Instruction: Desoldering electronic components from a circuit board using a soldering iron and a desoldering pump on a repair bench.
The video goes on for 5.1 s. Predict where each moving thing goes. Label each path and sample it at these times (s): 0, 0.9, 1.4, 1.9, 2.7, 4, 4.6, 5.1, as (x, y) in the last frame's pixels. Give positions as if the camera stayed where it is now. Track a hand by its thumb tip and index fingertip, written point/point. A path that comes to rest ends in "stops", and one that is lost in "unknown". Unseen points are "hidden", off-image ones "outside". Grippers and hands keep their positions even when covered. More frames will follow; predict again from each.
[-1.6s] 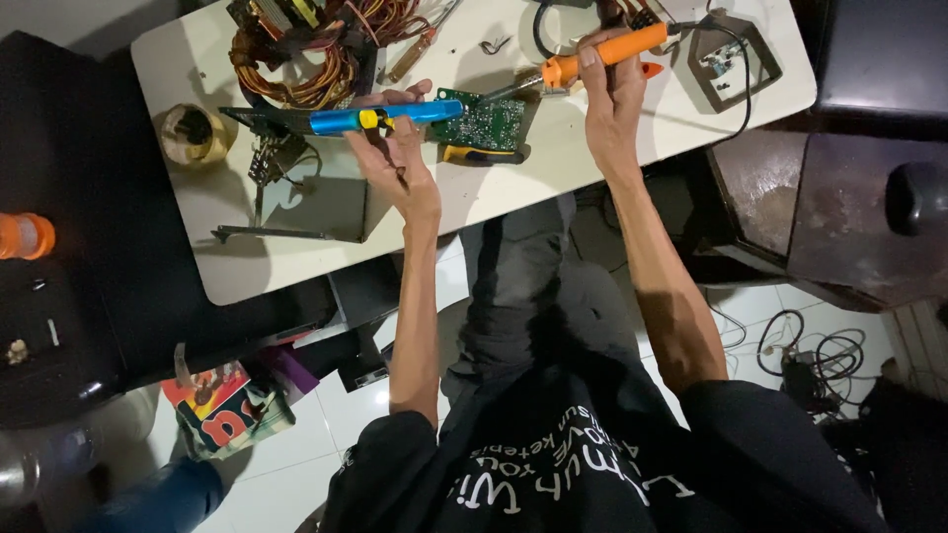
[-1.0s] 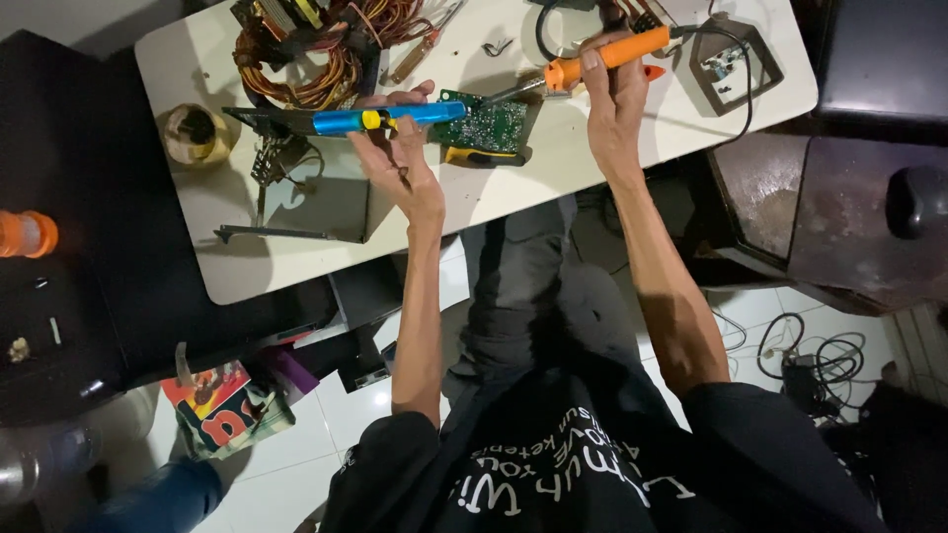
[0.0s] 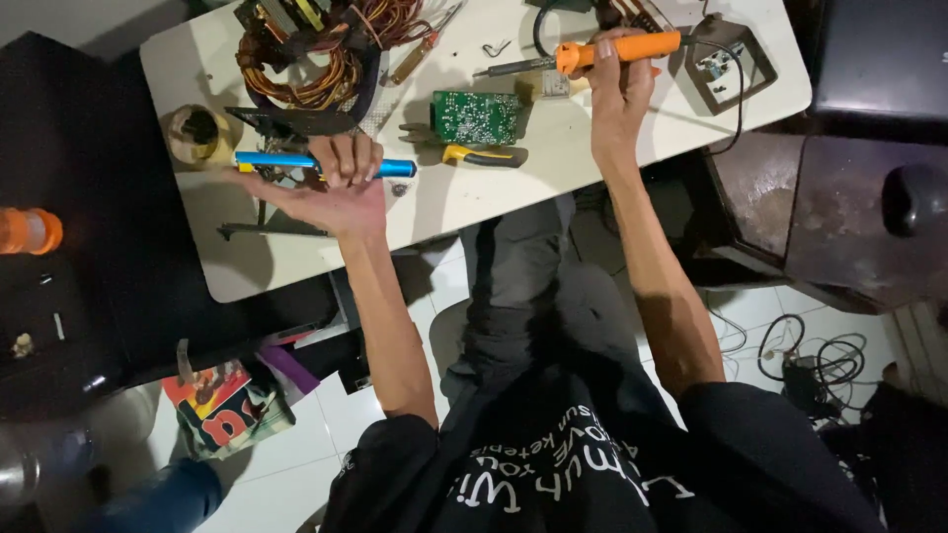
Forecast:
orange soldering iron: (598, 52) (585, 57) stops
blue desoldering pump: (326, 163) (342, 96) (345, 95) (352, 104) (369, 104) (356, 116) stops
left hand: (241, 188)/(335, 190) (317, 93)/(325, 80) (333, 97)/(324, 51) (347, 119)/(306, 121) (370, 115)/(327, 92) (353, 131)/(304, 124) (362, 131)/(316, 129) (361, 131)/(311, 119)
right hand: (608, 49)/(603, 43) (586, 51)/(581, 48) stops

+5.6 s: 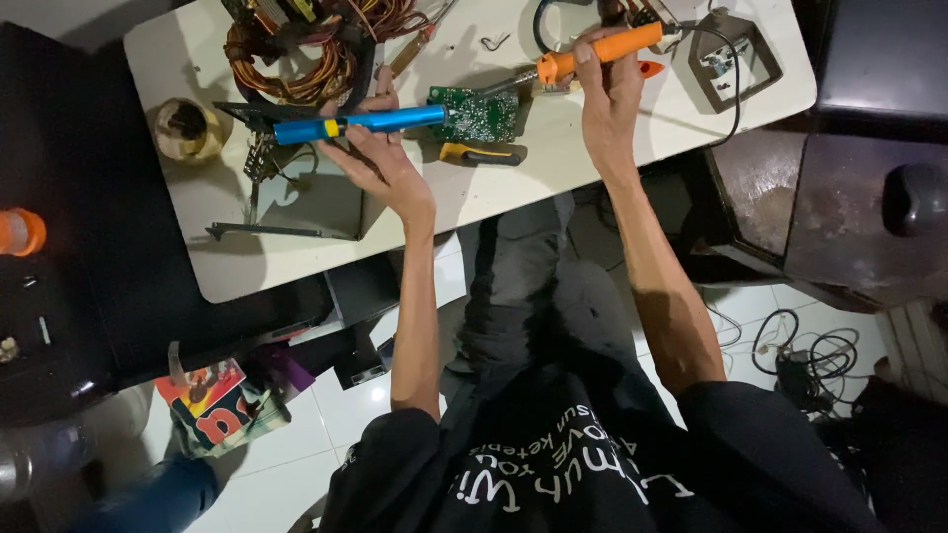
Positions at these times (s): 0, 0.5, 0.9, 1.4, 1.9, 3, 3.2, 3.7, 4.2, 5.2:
orange soldering iron: (585, 55) (585, 55) (583, 56) (584, 59) (582, 59) (582, 59) (581, 58) (609, 47) (597, 54) (597, 50)
blue desoldering pump: (360, 124) (361, 129) (362, 129) (362, 129) (366, 120) (377, 129) (388, 129) (334, 139) (328, 160) (365, 141)
left hand: (354, 134)/(329, 101) (353, 140)/(322, 116) (359, 143)/(315, 141) (356, 139)/(332, 111) (367, 130)/(343, 100) (383, 135)/(349, 107) (388, 136)/(351, 111) (303, 147)/(299, 106) (251, 165)/(337, 184) (339, 122)/(368, 118)
right hand: (585, 52)/(580, 46) (585, 49)/(581, 45) (581, 51)/(579, 50) (582, 56)/(579, 52) (582, 56)/(578, 49) (580, 54)/(579, 49) (580, 54)/(578, 46) (618, 45)/(616, 36) (603, 45)/(595, 46) (603, 46)/(596, 45)

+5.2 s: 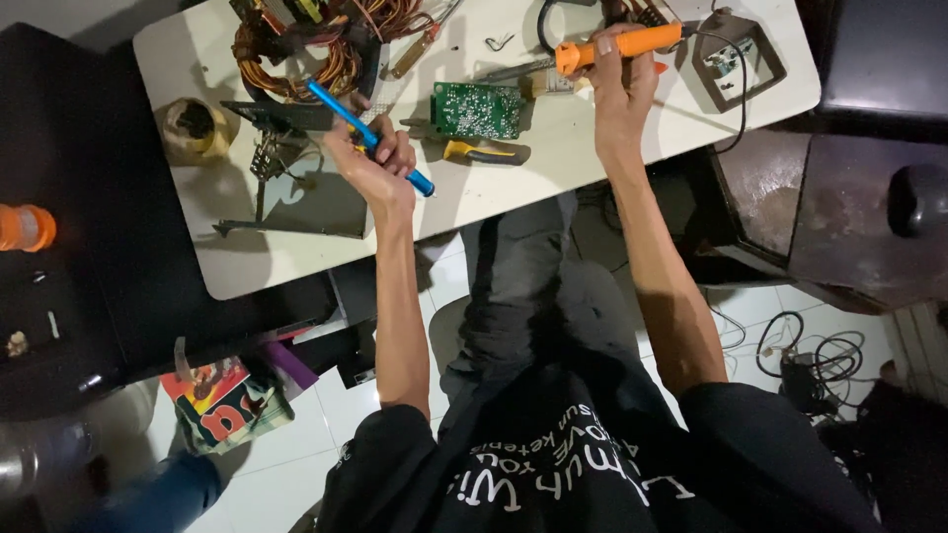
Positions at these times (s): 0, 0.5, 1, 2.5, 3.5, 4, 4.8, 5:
blue desoldering pump: (370, 139) (373, 123) (399, 114) (351, 102) (357, 113) (358, 113) (354, 117) (350, 126)
left hand: (345, 120)/(373, 116) (407, 100)/(409, 96) (444, 114)/(428, 107) (346, 114)/(314, 82) (358, 124)/(316, 95) (358, 124)/(318, 95) (353, 128)/(307, 107) (348, 138)/(313, 113)
right hand: (607, 45)/(600, 44) (608, 43)/(601, 42) (608, 42)/(601, 41) (586, 49)/(583, 43) stops

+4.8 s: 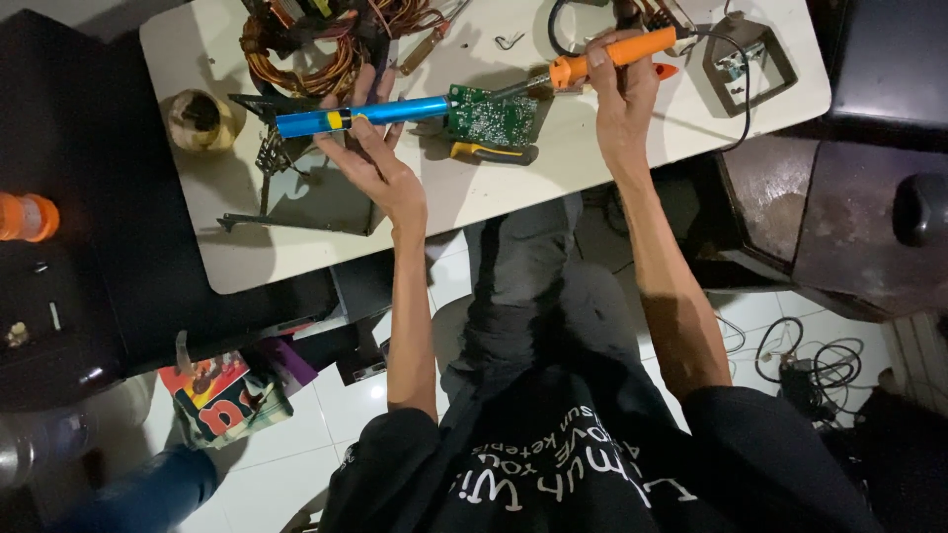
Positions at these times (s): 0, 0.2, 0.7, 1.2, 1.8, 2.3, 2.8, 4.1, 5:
left hand: (362, 126)/(316, 104) (357, 137)/(323, 111) (363, 138)/(330, 112) stops

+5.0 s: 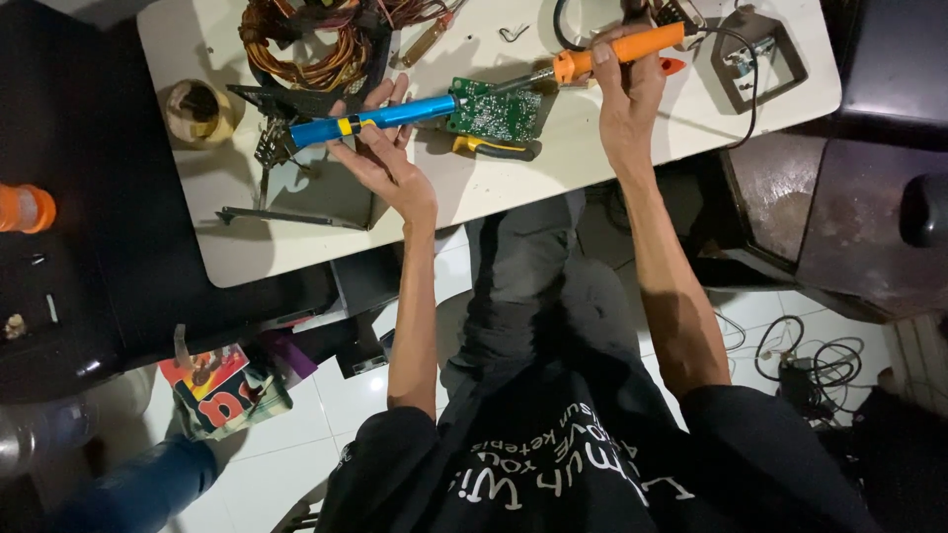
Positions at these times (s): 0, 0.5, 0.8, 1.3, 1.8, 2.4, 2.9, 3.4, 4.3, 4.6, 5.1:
orange soldering iron: (601, 53) (602, 54) (602, 54) (602, 54) (601, 55) (601, 55) (600, 55) (600, 55) (602, 56) (602, 56) (620, 57)
right hand: (603, 50)/(602, 44) (604, 52)/(601, 45) (603, 52)/(600, 53) (603, 52)/(601, 44) (601, 50)/(601, 47) (602, 50)/(599, 45) (601, 50)/(598, 44) (601, 54)/(598, 49) (601, 51)/(600, 46) (601, 51)/(599, 50) (626, 51)/(625, 51)

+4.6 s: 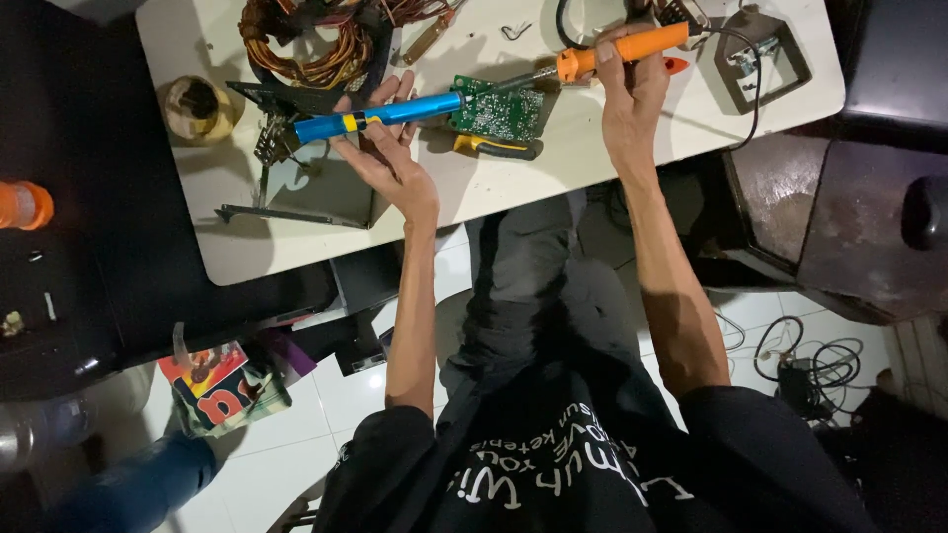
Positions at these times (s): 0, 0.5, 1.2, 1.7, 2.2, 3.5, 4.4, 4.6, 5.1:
orange soldering iron: (606, 53) (624, 55) (639, 47) (643, 44) (650, 43) (631, 48) (610, 54) stops
blue desoldering pump: (378, 117) (375, 119) (393, 103) (422, 113) (411, 149) stops
left hand: (373, 129)/(339, 99) (368, 130)/(324, 103) (409, 110)/(377, 78) (430, 117)/(420, 94) (393, 142)/(383, 115) (395, 146)/(394, 126) (448, 116)/(457, 112) (452, 111)/(457, 102) (445, 106)/(453, 102)
right hand: (605, 49)/(602, 47) (630, 49)/(629, 48) (650, 45)/(645, 36) (653, 44)/(647, 34) (667, 53)/(657, 73) (643, 46)/(636, 43) (613, 46)/(613, 50) stops

